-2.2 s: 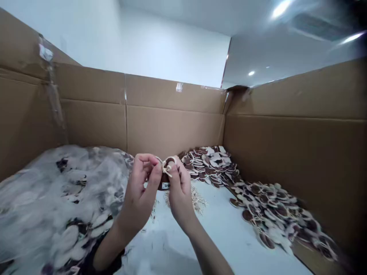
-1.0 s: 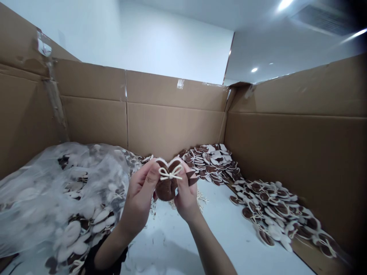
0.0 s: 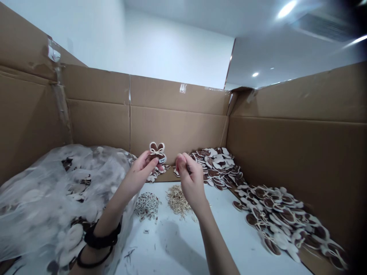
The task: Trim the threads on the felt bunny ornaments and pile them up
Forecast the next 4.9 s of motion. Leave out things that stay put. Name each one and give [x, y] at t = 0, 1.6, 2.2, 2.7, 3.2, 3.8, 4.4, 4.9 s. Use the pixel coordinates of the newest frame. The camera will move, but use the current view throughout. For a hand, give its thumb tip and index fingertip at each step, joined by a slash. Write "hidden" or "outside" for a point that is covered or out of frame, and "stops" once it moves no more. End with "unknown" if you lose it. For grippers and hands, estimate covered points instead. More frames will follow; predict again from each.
brown felt bunny ornament: hidden hidden [112, 148] [170, 165] [162, 165] [173, 162] [165, 158] [163, 159]
small dark thread snips: hidden [189, 154] [181, 172] [187, 162] [187, 165] [181, 167] [173, 167] hidden
left hand: [160, 157]/[163, 155] [102, 186]/[101, 185] [113, 154]/[106, 127] [163, 173]/[161, 140] [161, 167]/[160, 171] [170, 169]/[166, 170] [162, 164]/[162, 172] [164, 164]/[160, 173]
right hand: [179, 156]/[179, 173] [184, 148]/[182, 147] [174, 154]/[166, 153] [175, 156]/[174, 161] [177, 154]/[174, 158] [162, 162]/[173, 165] [166, 159]/[169, 171] [164, 158]/[166, 169]

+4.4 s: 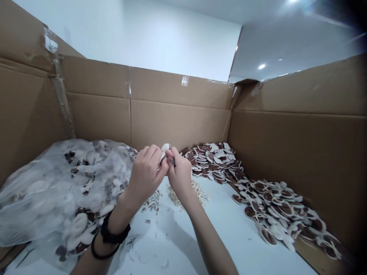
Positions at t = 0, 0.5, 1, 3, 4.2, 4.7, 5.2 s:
brown felt bunny ornament: [166, 151] [164, 153] [171, 153] [172, 193] [155, 157] [154, 157] [159, 155]
small dark thread snips: [174, 160] hidden hidden [210, 191] [197, 158] [167, 164] [165, 163]
left hand: [163, 158]/[162, 166] [164, 157]/[160, 167] [171, 160]/[170, 170] [153, 163]/[151, 192] [160, 158]/[154, 159] [152, 143]/[159, 157] [156, 148]/[163, 156]
right hand: [167, 152]/[170, 165] [165, 152]/[166, 163] [174, 148]/[170, 163] [206, 179]/[202, 212] [192, 161]/[193, 155] [168, 169]/[162, 154] [165, 167]/[162, 153]

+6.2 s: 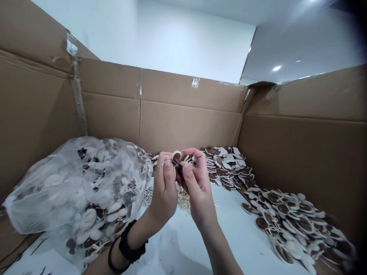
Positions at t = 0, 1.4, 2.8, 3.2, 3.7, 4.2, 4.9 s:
brown felt bunny ornament: [176, 161] [190, 165] [198, 171] [188, 168] [188, 166] [184, 165] [167, 169]
small dark thread snips: [179, 167] [207, 164] [221, 179] [207, 179] [205, 174] [196, 173] [190, 165]
left hand: [169, 160]/[180, 166] [175, 174]/[185, 181] [187, 179]/[189, 176] [174, 165]/[175, 169] [171, 164]/[174, 171] [172, 165]/[174, 178] [162, 155]/[163, 158]
right hand: [184, 162]/[184, 156] [188, 155]/[190, 166] [199, 167]/[196, 168] [184, 173]/[180, 177] [181, 160]/[182, 169] [177, 159]/[185, 174] [176, 156]/[172, 154]

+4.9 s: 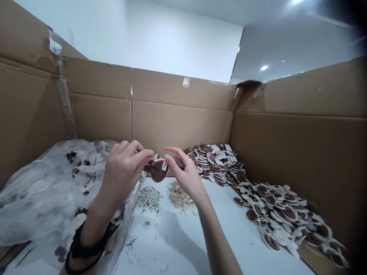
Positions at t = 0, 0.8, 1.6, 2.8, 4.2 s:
brown felt bunny ornament: [157, 169] [156, 159] [164, 170] [163, 177] [162, 176]
small dark thread snips: [179, 163] [168, 174] [178, 181] [193, 170] [185, 179]
left hand: [151, 155]/[152, 158] [154, 158]/[151, 171] [162, 158]/[153, 171] unknown
right hand: [165, 155]/[163, 153] [152, 167]/[155, 176] [161, 175]/[172, 187] [175, 159]/[180, 178] [163, 172]/[164, 180]

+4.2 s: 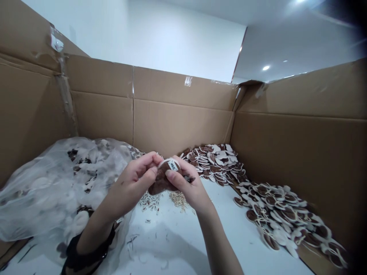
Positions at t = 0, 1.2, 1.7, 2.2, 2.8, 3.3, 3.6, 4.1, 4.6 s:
brown felt bunny ornament: hidden hidden hidden hidden [142, 146] [166, 157] [166, 157] [166, 153] [164, 154]
small dark thread snips: [188, 178] [223, 153] [214, 154] [209, 156] [171, 176] [183, 162] [183, 159] [190, 158] [183, 165]
small white printed label: hidden hidden hidden hidden [141, 152] [173, 164] [172, 164] [171, 159] hidden
right hand: [167, 171]/[167, 179] [212, 141]/[215, 153] [199, 144]/[201, 150] [202, 144]/[199, 144] [170, 158]/[162, 157] [174, 153]/[172, 158] [174, 153]/[172, 158] [180, 149]/[175, 152] [169, 155]/[177, 170]

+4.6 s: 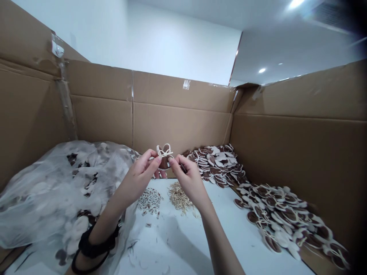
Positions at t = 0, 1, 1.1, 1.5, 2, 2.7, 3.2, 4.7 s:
brown felt bunny ornament: [164, 157] [164, 157] [163, 158] [168, 157] [170, 161] [127, 144] [159, 149] [162, 167]
small dark thread snips: [183, 167] [179, 171] [181, 176] [186, 173] [199, 183] [192, 166] hidden [179, 178]
small white printed label: hidden hidden hidden hidden [176, 178] [174, 159] hidden hidden
left hand: [161, 155]/[163, 163] [160, 154]/[164, 163] [160, 155]/[165, 164] [177, 167]/[171, 173] [171, 165]/[164, 190] [122, 147]/[128, 171] [157, 155]/[154, 169] [152, 154]/[158, 172]
right hand: [170, 158]/[178, 172] [171, 162]/[177, 174] [170, 163]/[176, 177] [173, 163]/[178, 177] [180, 169]/[183, 191] [178, 156]/[180, 173] [162, 159]/[159, 168] [164, 164]/[166, 175]

